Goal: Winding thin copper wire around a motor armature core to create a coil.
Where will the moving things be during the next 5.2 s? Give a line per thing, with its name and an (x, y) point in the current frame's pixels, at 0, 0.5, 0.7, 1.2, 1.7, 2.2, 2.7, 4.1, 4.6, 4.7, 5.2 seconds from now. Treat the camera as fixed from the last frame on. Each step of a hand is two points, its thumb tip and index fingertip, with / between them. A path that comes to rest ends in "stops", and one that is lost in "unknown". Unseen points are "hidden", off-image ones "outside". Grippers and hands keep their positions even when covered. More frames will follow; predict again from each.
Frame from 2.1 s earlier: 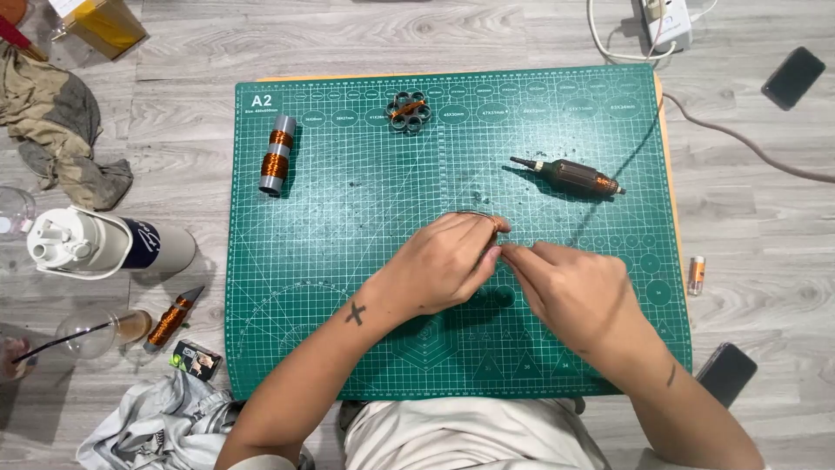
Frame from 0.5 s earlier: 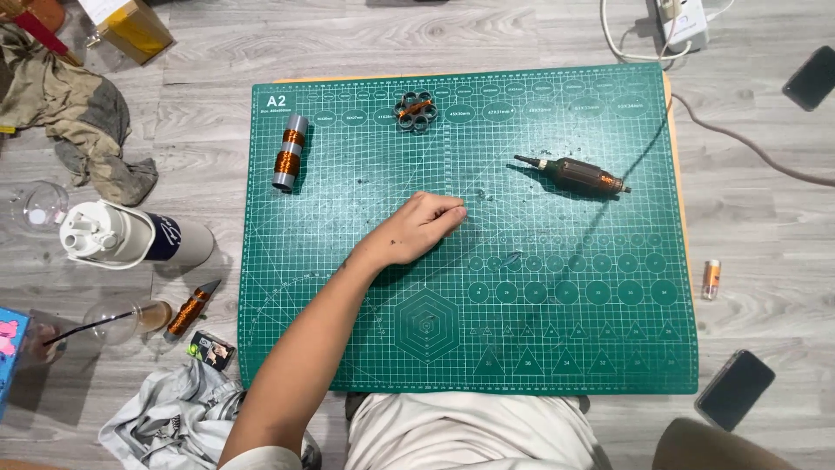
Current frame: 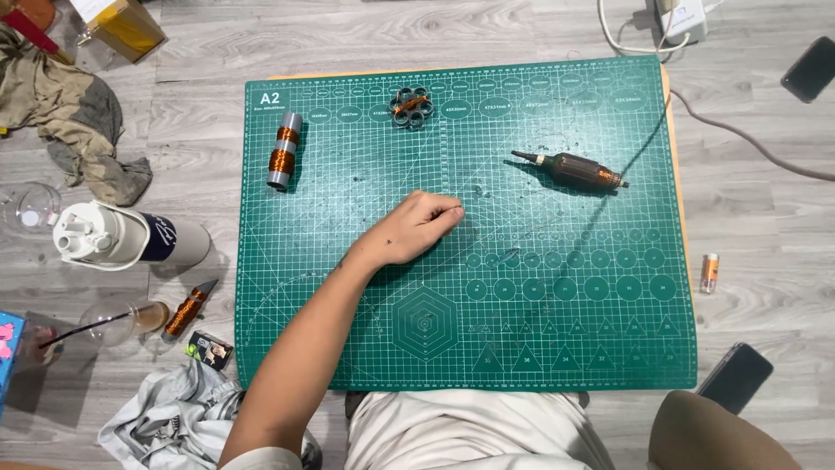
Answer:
thin copper wire coil: (462, 208) (462, 211) (468, 214) (465, 219) (463, 217) (464, 212) (458, 203) (476, 261) (407, 171) (417, 173) (461, 273)
left hand: (455, 210)/(437, 235) (454, 216)/(435, 239) (470, 218)/(439, 240) (462, 220)/(447, 252) (458, 222)/(437, 247) (461, 213)/(443, 237) (453, 203)/(434, 234) (468, 254)/(467, 288) (402, 189)/(430, 192) (417, 201)/(443, 198) (457, 277)/(463, 295)

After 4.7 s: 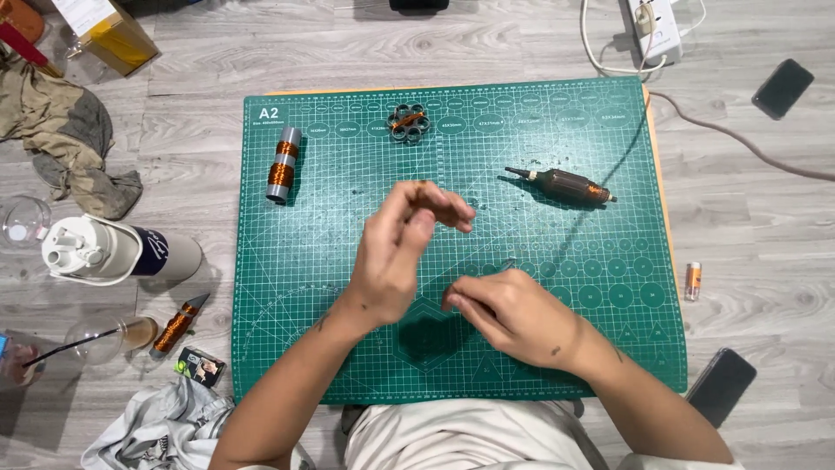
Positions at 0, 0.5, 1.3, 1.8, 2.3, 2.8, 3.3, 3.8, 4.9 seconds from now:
thin copper wire coil: (423, 187) (465, 283) (443, 238) (463, 300) (435, 224) (446, 272) (461, 273) (447, 257) (461, 234)
left hand: (426, 213)/(449, 211) (462, 286)/(467, 305) (447, 253)/(469, 254) (454, 291)/(466, 331) (439, 254)/(457, 235) (423, 275)/(459, 307) (460, 287)/(459, 297) (440, 261)/(442, 287) (462, 237)/(484, 250)
right hand: (455, 291)/(454, 316) (506, 278)/(490, 293) (447, 320)/(447, 333) (486, 258)/(476, 276) (462, 302)/(465, 321) (462, 283)/(458, 300) (478, 323)/(477, 322) (476, 281)/(458, 288) (466, 285)/(459, 292)

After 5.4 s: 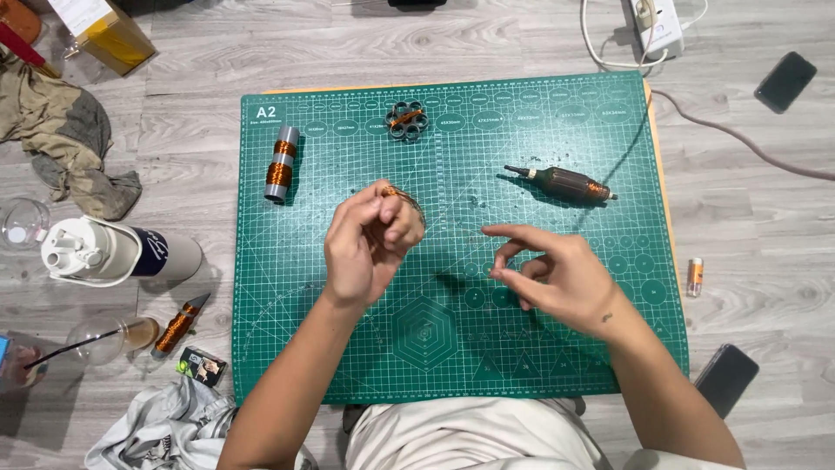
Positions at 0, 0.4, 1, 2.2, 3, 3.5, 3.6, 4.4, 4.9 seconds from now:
thin copper wire coil: (404, 200) (411, 208) (405, 210) (342, 188) (479, 249) (480, 248) (481, 248) (484, 241) (484, 240)
left hand: (382, 202)/(382, 220) (401, 191)/(388, 223) (416, 211)/(390, 240) (360, 190)/(328, 223) (497, 256)/(454, 274) (481, 248)/(454, 280) (482, 248)/(453, 280) (488, 237)/(479, 259) (485, 237)/(456, 263)
right hand: (501, 279)/(486, 232) (497, 270)/(488, 219) (528, 235)/(560, 251) (715, 305)/(695, 305) (500, 266)/(484, 238) (491, 249)/(478, 243) stops

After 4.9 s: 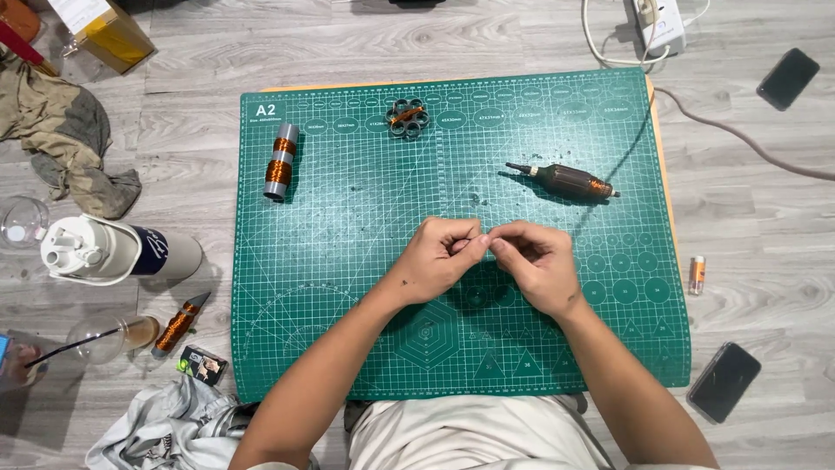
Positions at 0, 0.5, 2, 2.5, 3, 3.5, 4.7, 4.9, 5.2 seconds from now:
thin copper wire coil: (485, 238) (459, 210) (497, 239) (484, 227) (475, 216) (471, 211) stops
left hand: (487, 235)/(457, 261) (448, 196)/(451, 227) (477, 254)/(487, 257) (464, 246)/(478, 248) (482, 231)/(475, 235) (485, 234)/(467, 233) (475, 242)/(467, 238) (478, 241)/(469, 237) (482, 242)/(470, 237)
right hand: (490, 241)/(480, 237) (487, 231)/(474, 231) (492, 264)/(506, 274) (481, 248)/(484, 248) (506, 235)/(499, 230) (508, 228)/(506, 228) (485, 247)/(480, 239) (488, 241)/(486, 239) (494, 230)/(497, 231)

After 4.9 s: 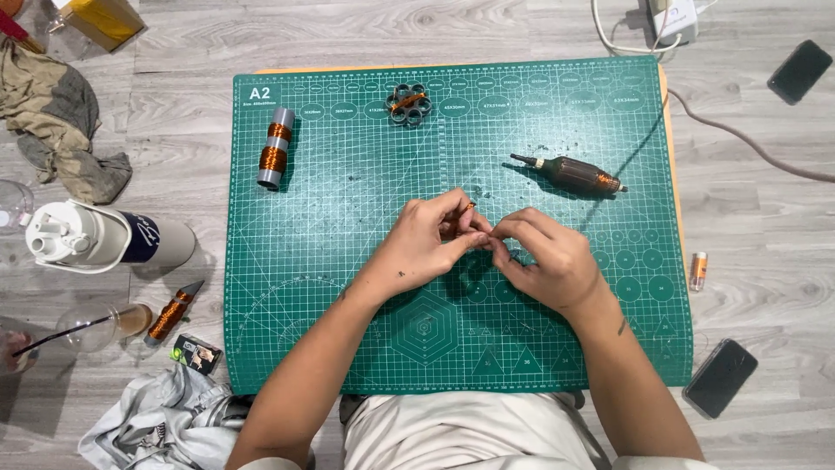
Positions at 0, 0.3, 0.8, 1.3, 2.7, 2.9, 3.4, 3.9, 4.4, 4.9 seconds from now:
thin copper wire coil: (470, 206) (471, 206) (477, 213) (475, 214) (469, 212) (472, 213) (472, 211) (468, 206) (486, 204) (504, 221)
left hand: (481, 237)/(472, 233) (486, 238)/(473, 233) (491, 242)/(474, 239) (487, 242)/(474, 239) (482, 246)/(463, 237) (486, 246)/(468, 239) (485, 241)/(466, 237) (478, 232)/(462, 231) (486, 231)/(495, 216) (490, 241)/(511, 237)
right hand: (491, 237)/(489, 235) (498, 225)/(501, 227) (506, 228)/(503, 224) (503, 235)/(500, 239) (500, 238)/(492, 238) (496, 239)/(493, 242) (496, 234)/(496, 233) (499, 232)/(489, 233) (504, 252)/(500, 255) (516, 256)/(508, 257)

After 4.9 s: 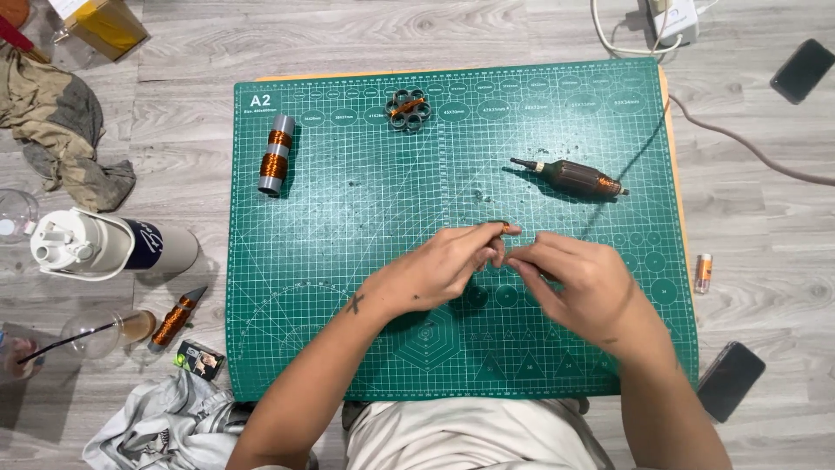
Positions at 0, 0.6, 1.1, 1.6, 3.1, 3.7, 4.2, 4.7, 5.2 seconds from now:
thin copper wire coil: (504, 227) (516, 271) (476, 211) (513, 244) (467, 210) (488, 229) (443, 180) (487, 220) (454, 165)
left hand: (490, 247)/(511, 243) (509, 284)/(529, 290) (489, 228)/(509, 202) (501, 254)/(523, 260) (466, 215)/(494, 226) (491, 226)/(492, 256) (447, 194)/(471, 176) (489, 218)/(485, 251) (461, 186)/(479, 168)
right hand: (515, 261)/(508, 263) (545, 238)/(536, 241) (492, 272)/(484, 282) (528, 276)/(514, 283) (492, 251)/(487, 266) (517, 207)/(508, 225) (473, 246)/(460, 247) (514, 210)/(499, 226) (479, 235)/(477, 250)

